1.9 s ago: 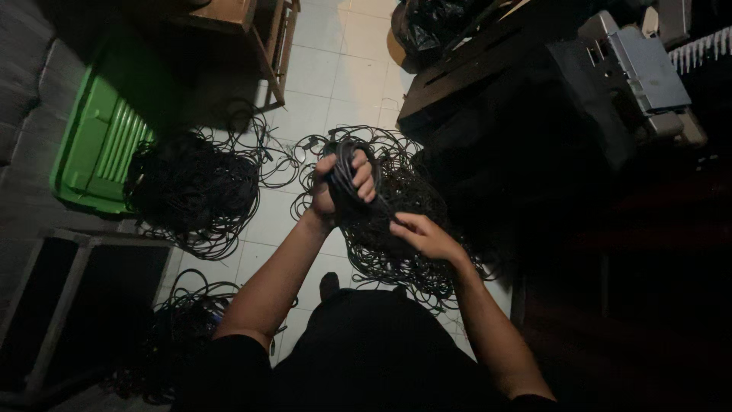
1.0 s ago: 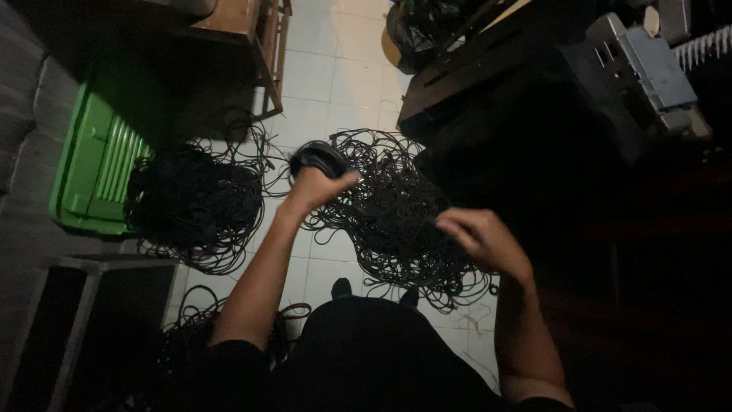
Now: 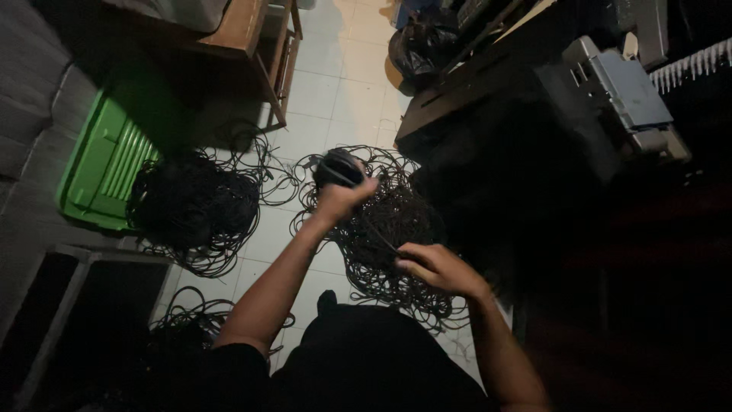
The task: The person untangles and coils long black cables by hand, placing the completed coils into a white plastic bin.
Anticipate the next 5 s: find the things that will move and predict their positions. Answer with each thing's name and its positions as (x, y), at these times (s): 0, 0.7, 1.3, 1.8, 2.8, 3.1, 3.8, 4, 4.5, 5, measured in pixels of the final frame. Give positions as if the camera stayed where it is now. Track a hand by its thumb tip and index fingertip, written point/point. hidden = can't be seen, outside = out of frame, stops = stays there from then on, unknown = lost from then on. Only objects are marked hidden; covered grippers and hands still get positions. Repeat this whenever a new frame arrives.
coiled black cable: (340, 174) (430, 284) (377, 210) (350, 200) (329, 193) (348, 197) (399, 250) (392, 230) (338, 171) (371, 184)
left hand: (375, 186)/(367, 182) (445, 271)/(450, 290) (364, 186)/(387, 194) (390, 214)/(381, 211) (340, 191)/(344, 182) (387, 215)/(375, 206) (407, 241)/(417, 262) (387, 218)/(407, 233) (322, 147)/(346, 156) (383, 182)/(393, 179)
right hand: (403, 265)/(398, 260) (450, 247)/(450, 246) (425, 265)/(418, 264) (423, 272)/(418, 266) (405, 276)/(401, 278) (420, 275)/(416, 269) (428, 218)/(430, 218) (422, 221)/(415, 227) (409, 238)/(403, 235) (403, 228)/(402, 223)

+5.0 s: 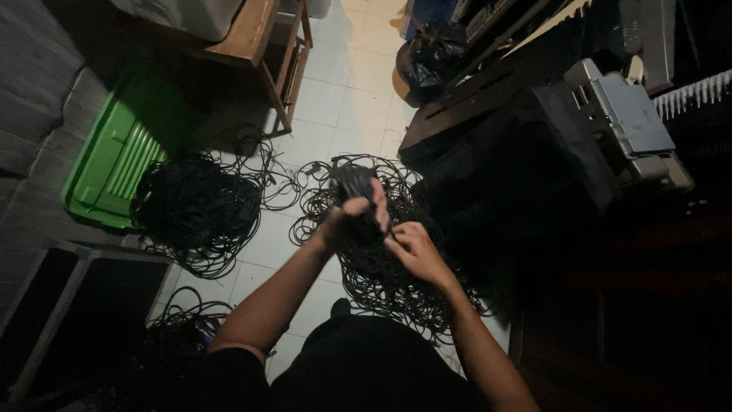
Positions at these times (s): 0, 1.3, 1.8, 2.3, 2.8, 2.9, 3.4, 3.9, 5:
coiled black cable: (357, 200) (393, 271) (378, 273) (375, 250) (364, 240) (356, 242) (326, 180) (389, 270) (401, 266)
left hand: (363, 203)/(375, 199) (404, 238)/(410, 281) (379, 267)/(385, 289) (372, 236)/(396, 249) (354, 223)/(370, 244) (344, 224)/(363, 244) (358, 175)/(356, 176) (402, 267)/(409, 285) (409, 246)/(420, 271)
right hand: (390, 244)/(390, 239) (429, 236)/(421, 223) (429, 225)/(428, 227) (459, 207)/(416, 203) (437, 205)/(432, 206) (433, 206)/(427, 210) (395, 264)/(392, 258) (423, 231)/(424, 227) (431, 228)/(428, 226)

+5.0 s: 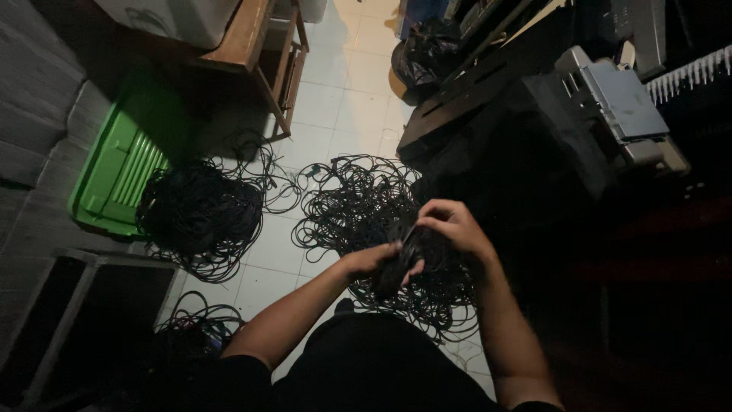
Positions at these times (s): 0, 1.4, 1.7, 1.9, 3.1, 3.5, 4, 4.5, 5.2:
coiled black cable: (393, 261) (409, 278) (371, 226) (327, 189) (238, 159) (326, 261) (356, 245) (394, 273) (349, 245)
left hand: (401, 240)/(413, 266) (415, 263)/(432, 290) (368, 215)/(392, 221) (358, 196)/(360, 194) (265, 166)/(267, 153) (345, 244)/(354, 262) (316, 215)/(348, 239) (368, 237)/(402, 269) (322, 215)/(347, 231)
right hand: (422, 222)/(420, 221) (428, 246)/(424, 249) (411, 265)/(409, 273) (391, 287)/(393, 289) (322, 255)/(327, 259) (354, 231)/(356, 222) (387, 219)/(378, 219) (412, 261)/(407, 239) (360, 235)/(356, 210)

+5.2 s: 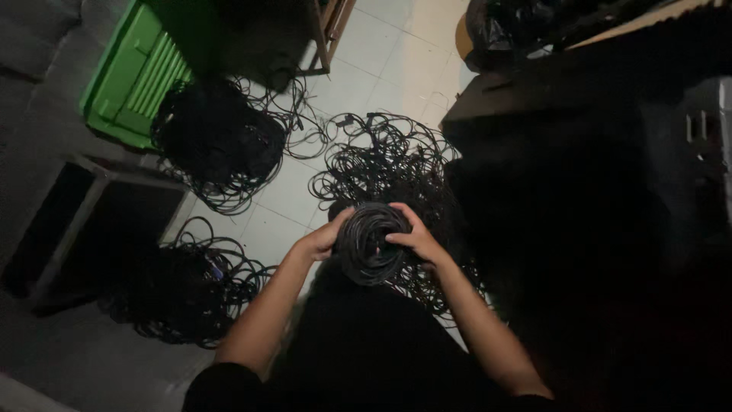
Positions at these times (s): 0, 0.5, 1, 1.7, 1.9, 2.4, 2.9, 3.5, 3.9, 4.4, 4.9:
coiled black cable: (373, 243) (339, 130) (360, 37) outside outside outside outside outside outside outside outside
left hand: (350, 203)/(373, 224) (328, 124)/(329, 114) (354, 27)/(349, 23) outside outside outside outside outside outside outside outside
right hand: (388, 237)/(389, 205) (356, 132)/(368, 109) (373, 32)/(375, 15) outside outside outside outside outside outside outside outside

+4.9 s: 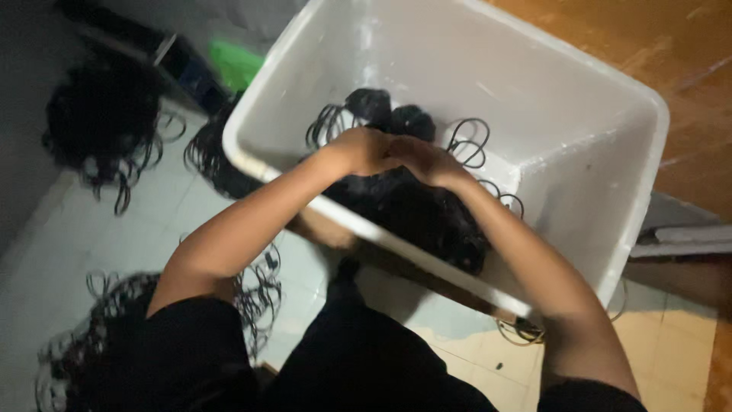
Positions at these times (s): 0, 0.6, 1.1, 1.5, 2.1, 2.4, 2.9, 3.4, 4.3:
left hand: (400, 164)/(402, 149) (283, 332)/(279, 304) (56, 410)/(35, 394) (16, 320)/outside outside outside outside outside outside
right hand: (394, 153)/(389, 152) (345, 312)/(327, 292) (154, 323)/(129, 310) (116, 251)/(96, 243) (15, 151)/(11, 151) (0, 139)/outside outside outside outside

